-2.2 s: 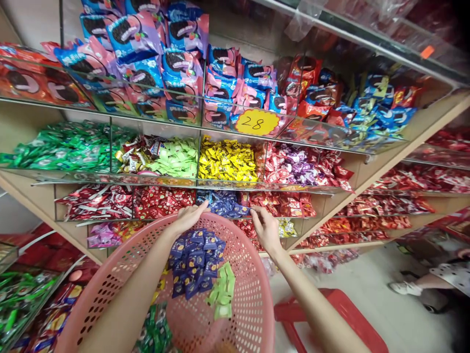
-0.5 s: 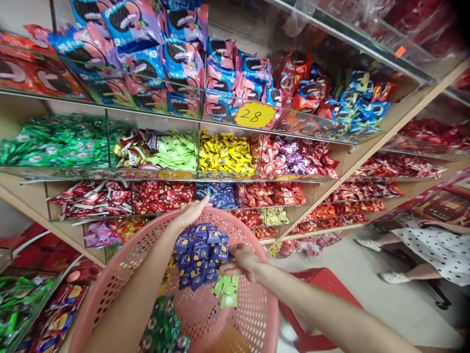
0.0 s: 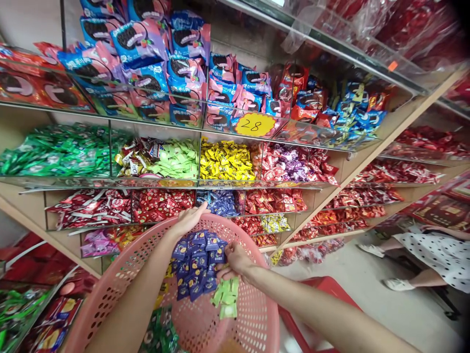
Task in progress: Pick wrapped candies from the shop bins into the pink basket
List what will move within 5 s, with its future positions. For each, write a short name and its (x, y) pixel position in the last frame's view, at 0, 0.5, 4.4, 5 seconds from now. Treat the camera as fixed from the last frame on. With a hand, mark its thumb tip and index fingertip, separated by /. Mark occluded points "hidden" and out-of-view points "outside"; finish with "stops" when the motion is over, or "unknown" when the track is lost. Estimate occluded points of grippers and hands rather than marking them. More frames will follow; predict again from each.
pink plastic basket: (178, 304) (179, 300) outside (182, 329)
dark blue wrapped candy: (220, 257) (220, 247) hidden hidden
left hand: (206, 204)/(211, 213) (205, 204)/(211, 213) (195, 218)/(196, 224) (183, 210)/(184, 219)
right hand: (226, 248)/(224, 249) (221, 247)/(223, 250) (246, 217)/(241, 207) (229, 188)/(225, 182)

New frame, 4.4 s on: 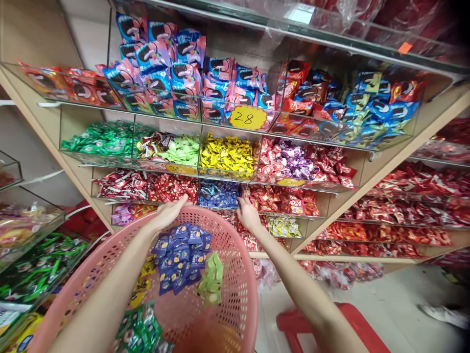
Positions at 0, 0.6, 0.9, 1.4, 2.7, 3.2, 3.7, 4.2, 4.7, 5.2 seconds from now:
pink plastic basket: (158, 299) (162, 280) (163, 284) (163, 295) (168, 293) stops
dark blue wrapped candy: hidden hidden hidden hidden (216, 217) (194, 219) (194, 221) (195, 223) (202, 217) (202, 221)
left hand: (187, 196)/(191, 204) (179, 189)/(183, 200) (179, 194)/(183, 202) (181, 194)/(186, 204) (188, 192)/(194, 202) stops
right hand: (240, 207)/(238, 198) (232, 182)/(229, 177) (232, 184)/(229, 177) (233, 193)/(230, 193) (223, 210)/(225, 214) (199, 215)/(200, 213) (199, 218)/(200, 218) (200, 220)/(200, 218) (205, 215)/(209, 209) (200, 226)/(198, 216)

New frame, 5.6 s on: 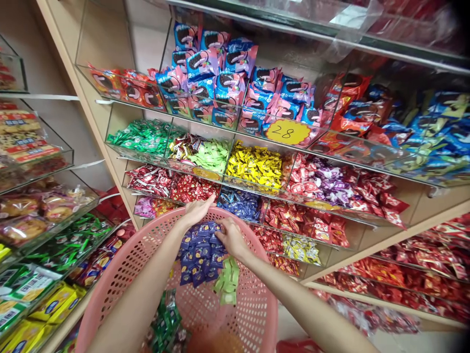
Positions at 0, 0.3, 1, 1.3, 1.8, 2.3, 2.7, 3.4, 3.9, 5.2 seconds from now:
pink plastic basket: (182, 295) (181, 294) (181, 281) (183, 277) (176, 278) (177, 276) (177, 276) (178, 277) (182, 284) hidden
dark blue wrapped candy: hidden hidden hidden hidden hidden hidden hidden (252, 211) (229, 223) (226, 229)
right hand: (218, 233)/(215, 224) (218, 232)/(216, 223) (263, 209)/(260, 205) (264, 214)/(261, 214) (258, 211)/(255, 213) (258, 212)/(255, 213) (258, 210)/(255, 212) (258, 213)/(258, 215) (237, 227)/(238, 228) (232, 246)/(227, 239)

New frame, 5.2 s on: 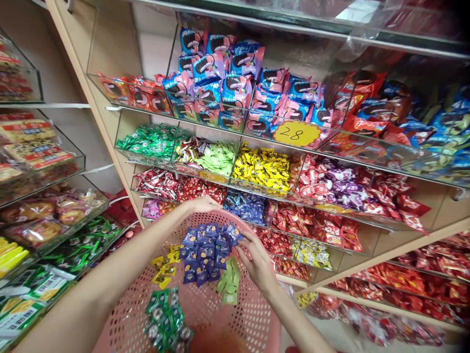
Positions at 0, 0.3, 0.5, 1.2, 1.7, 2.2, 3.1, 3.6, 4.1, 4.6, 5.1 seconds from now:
pink plastic basket: hidden (184, 300) (183, 301) (181, 295) (186, 287) (190, 283) (208, 281) (203, 285) (200, 285) (196, 283) (183, 281)
dark blue wrapped candy: (234, 233) (227, 230) (221, 233) (222, 229) (231, 232) hidden hidden hidden hidden hidden hidden
right hand: (240, 250)/(235, 243) (234, 242)/(230, 237) (227, 240)/(223, 238) (220, 238)/(215, 238) (238, 243)/(235, 238) (273, 281)/(279, 262) (289, 271)/(290, 249) (282, 267)/(284, 247) (278, 264)/(279, 245) (275, 253)/(272, 238) (254, 200)/(251, 194)

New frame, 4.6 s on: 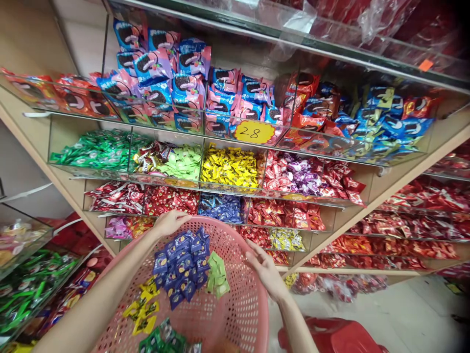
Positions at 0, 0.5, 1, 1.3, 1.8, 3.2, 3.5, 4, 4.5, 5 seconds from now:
pink plastic basket: (170, 306) (157, 307) (154, 309) (158, 312) (159, 313) (172, 317) (171, 321) stops
dark blue wrapped candy: hidden hidden hidden hidden (226, 208) (204, 238) (192, 240) (199, 261) (202, 257) (205, 253)
left hand: (191, 217)/(190, 218) (173, 218)/(173, 219) (167, 220)/(167, 219) (170, 220)/(171, 219) (172, 219)/(172, 218) (185, 217)/(184, 219) stops
right hand: (250, 253)/(247, 238) (229, 202)/(225, 195) (228, 196)/(225, 189) (230, 195)/(228, 190) (234, 206)/(234, 199) (217, 239)/(213, 229) (203, 238)/(202, 229) (213, 281)/(199, 278) (214, 266)/(208, 263) (215, 247)/(215, 250)

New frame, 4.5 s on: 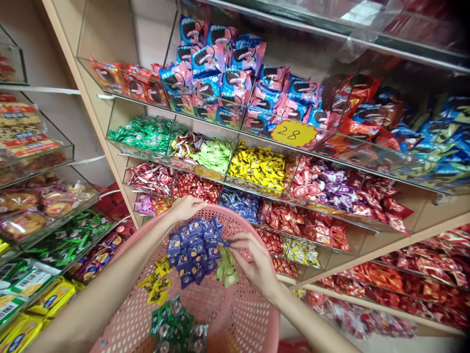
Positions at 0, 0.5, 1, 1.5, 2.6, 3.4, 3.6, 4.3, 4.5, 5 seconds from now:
dark blue wrapped candy: (225, 243) (227, 240) (229, 256) (215, 239) hidden hidden hidden hidden hidden hidden
right hand: (235, 254)/(230, 249) (237, 237)/(236, 240) (232, 244)/(230, 239) (223, 254)/(213, 244) (200, 249)/(198, 247) (238, 248)/(232, 249) (233, 245)/(225, 243) (221, 233)/(224, 231) (222, 232)/(224, 233) (225, 226)/(225, 230)

